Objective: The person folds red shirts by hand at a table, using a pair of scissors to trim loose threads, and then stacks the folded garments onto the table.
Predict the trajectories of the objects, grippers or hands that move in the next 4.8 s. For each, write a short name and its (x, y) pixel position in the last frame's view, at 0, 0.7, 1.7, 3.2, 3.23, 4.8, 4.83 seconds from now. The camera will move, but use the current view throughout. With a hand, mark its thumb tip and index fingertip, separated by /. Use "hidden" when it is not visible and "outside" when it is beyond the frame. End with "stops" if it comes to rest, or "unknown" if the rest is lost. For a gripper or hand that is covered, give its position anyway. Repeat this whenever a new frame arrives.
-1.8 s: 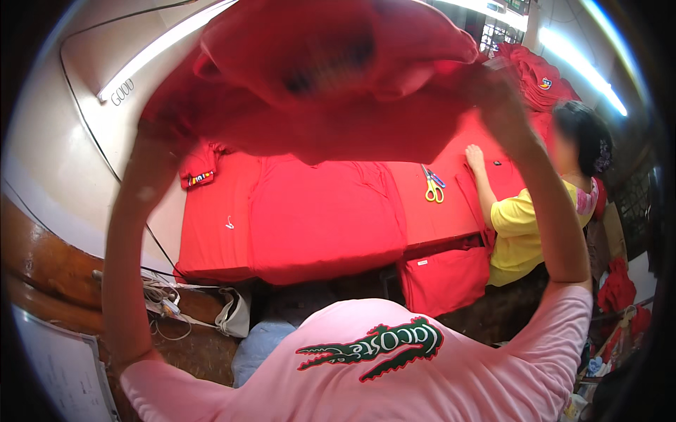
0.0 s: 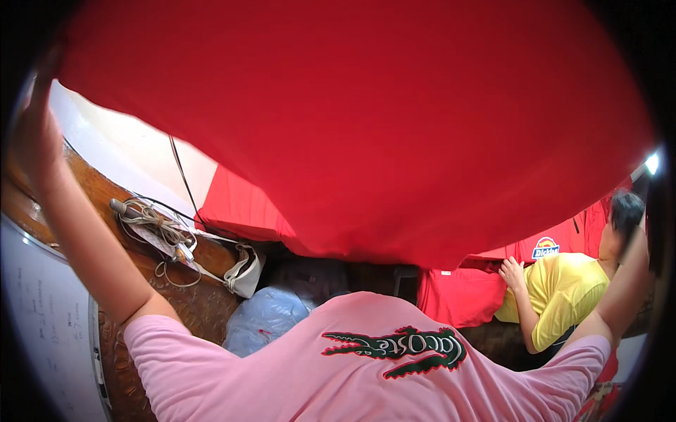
red tank top with Dickies logo: (359, 127) (370, 127) (374, 201) (380, 178) (381, 179) (376, 171) (377, 171)
right hand: (602, 112)/(596, 110) (533, 193)/(533, 175) (456, 281)/(456, 277) (425, 142)/(431, 144) (424, 138)/(430, 140) (438, 151)/(435, 153) (440, 156)/(437, 157)

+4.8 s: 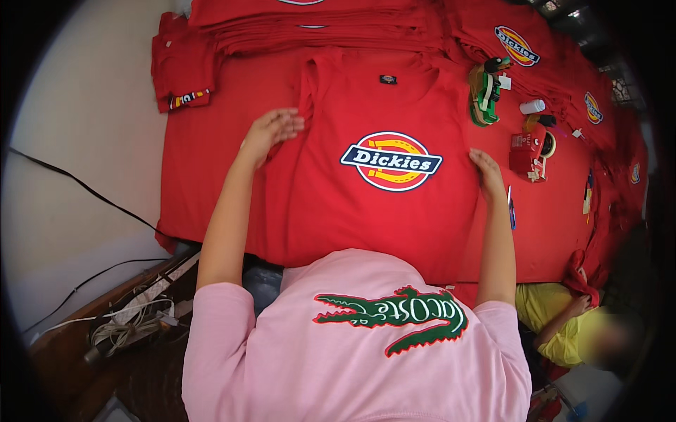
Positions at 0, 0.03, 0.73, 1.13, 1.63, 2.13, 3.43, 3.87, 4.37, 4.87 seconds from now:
red tank top with Dickies logo: (382, 174) (384, 176) (377, 182) (376, 185) (389, 190) (380, 195) (398, 224) (523, 206) (535, 264) hidden
left hand: (288, 115)/(296, 111) (288, 128)/(296, 123) (275, 168)/(281, 152) (271, 147)/(282, 139) (285, 176)/(274, 178) (263, 208)/(270, 211) (280, 224)/(283, 221) (242, 185)/(259, 153) (217, 5)/(238, 14) unknown
right hand: (472, 151)/(465, 147) (473, 160)/(468, 155) (481, 184)/(489, 181) (476, 194)/(482, 176) (477, 184)/(483, 177) (455, 234)/(458, 237) (474, 243)/(474, 243) (563, 264)/(559, 257) (640, 247)/(639, 238) unknown

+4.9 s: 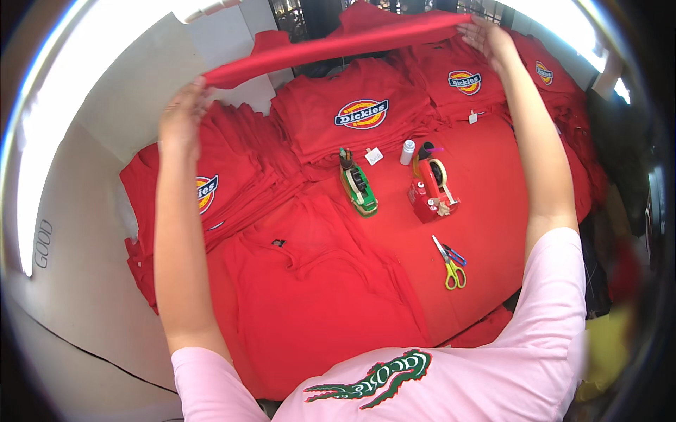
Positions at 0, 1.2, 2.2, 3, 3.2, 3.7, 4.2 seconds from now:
red tank top with Dickies logo: (343, 44) (356, 139) stops
right hand: (476, 15)/(460, 13) (402, 306)/(410, 297) (422, 321)/(419, 318) (353, 267)/(356, 245) (401, 227)/(404, 218) (384, 250)/(385, 243) (367, 240)/(365, 231)

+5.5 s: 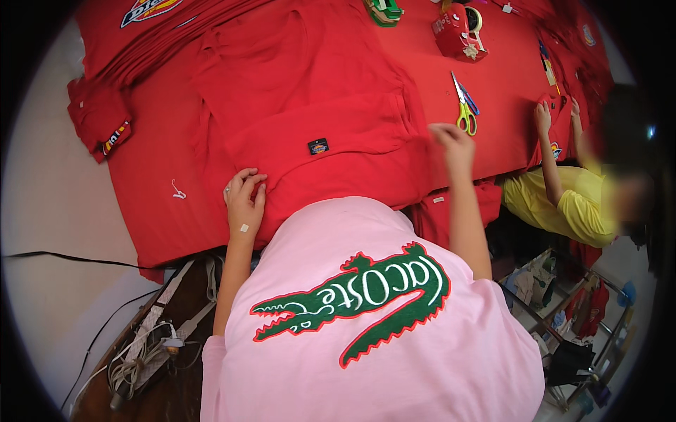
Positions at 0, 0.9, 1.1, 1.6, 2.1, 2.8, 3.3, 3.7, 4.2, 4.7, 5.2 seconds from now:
inside-out red tank top: (327, 164) (320, 162) (320, 162) (324, 159) (322, 161) (321, 163) (323, 183) (303, 134) (293, 127) (300, 124) (291, 123)
small blue thread snips: (470, 101) (475, 99) (475, 110) (427, 136) (390, 120) (401, 108) (458, 74) (517, 46) (386, 178) (412, 136) (321, 204)
left hand: (263, 185)/(263, 177) (96, 266)/(91, 228) (183, 210)/(191, 198) (239, 195)/(234, 191) (258, 193)/(256, 190) (166, 247)/(180, 231) (219, 217)/(212, 218) (106, 123)/(108, 116) (221, 211)/(219, 208) (242, 228)/(236, 230) (228, 204)/(228, 200)
right hand: (436, 127)/(433, 125) (480, 104)/(479, 100) (477, 115)/(474, 112) (425, 139)/(431, 131) (386, 127)/(387, 120) (397, 102)/(396, 102) (438, 159)/(443, 159) (491, 37)/(491, 33) (383, 181)/(378, 170) (409, 141)/(409, 125) (320, 220)/(312, 193)

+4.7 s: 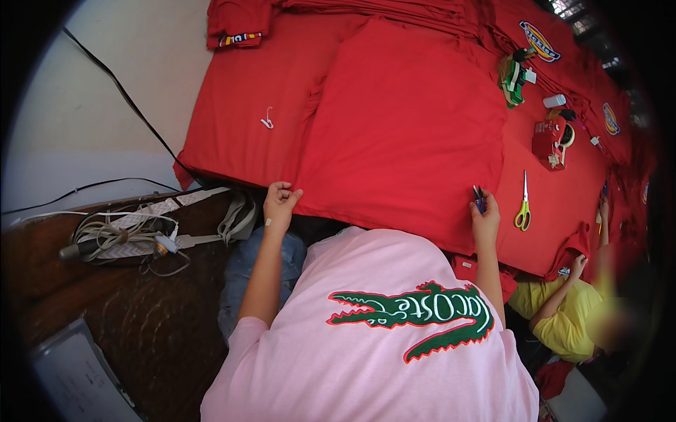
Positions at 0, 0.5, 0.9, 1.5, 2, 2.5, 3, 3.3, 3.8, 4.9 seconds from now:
inside-out red tank top: (401, 137) (408, 129) (408, 133) (412, 132) (426, 118) (432, 119) (444, 153) (468, 272) (532, 108) (403, 143)
small blue thread snips: (480, 199) (395, 206) (445, 184) (417, 193) (438, 171) (453, 171) (594, 232) (612, 239) (645, 255) (442, 189)
left hand: (300, 189)/(292, 187) (320, 155)/(321, 153) (352, 169)/(356, 169) (399, 188)/(395, 193) (417, 155)/(426, 164) (416, 166)/(416, 169) (235, 114)/(228, 111) (66, 71)/(67, 53) (115, 73)/(119, 42) (373, 161)/(370, 131)
right hand: (473, 203)/(480, 191) (382, 219)/(390, 193) (429, 185)/(434, 179) (411, 195)/(414, 192) (425, 171)/(421, 170) (441, 173)/(439, 171) (588, 230)/(590, 214) unknown

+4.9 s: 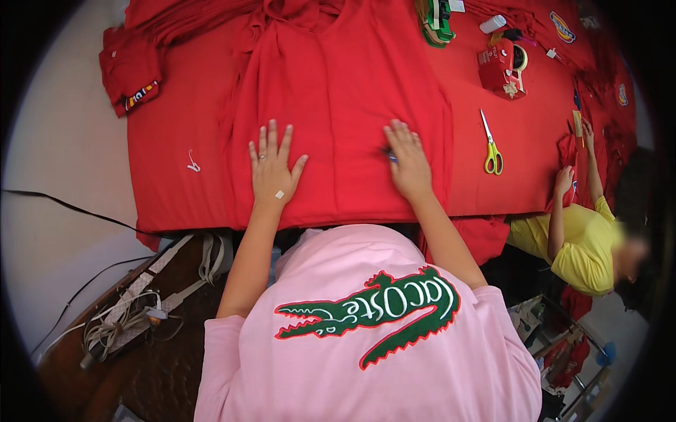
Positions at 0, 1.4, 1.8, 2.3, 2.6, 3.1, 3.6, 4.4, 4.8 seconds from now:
inside-out red tank top: (333, 121) (317, 132) (361, 102) (351, 115) (353, 114) (350, 125) (347, 137) (363, 121) (360, 121)
small blue thread snips: (392, 157) hidden (482, 139) (454, 164) (453, 172) (453, 191) (469, 183) (405, 182) (401, 185)
left hand: (305, 155)/(289, 125) (246, 121)/(269, 108) (330, 8)/outside (287, 144)/(271, 138) (252, 136)/(259, 135) (267, 186)/(271, 175) (252, 183)/(246, 176) (339, 178)/(341, 145) (325, 78)/(326, 53)
right hand: (394, 154)/(388, 127) (262, 302)/(206, 283) (450, 153)/(458, 111) (441, 164)/(447, 161) (444, 175)/(448, 171) (439, 190)/(441, 186) (461, 182)/(461, 172) (410, 187)/(411, 159) (405, 192)/(408, 162)

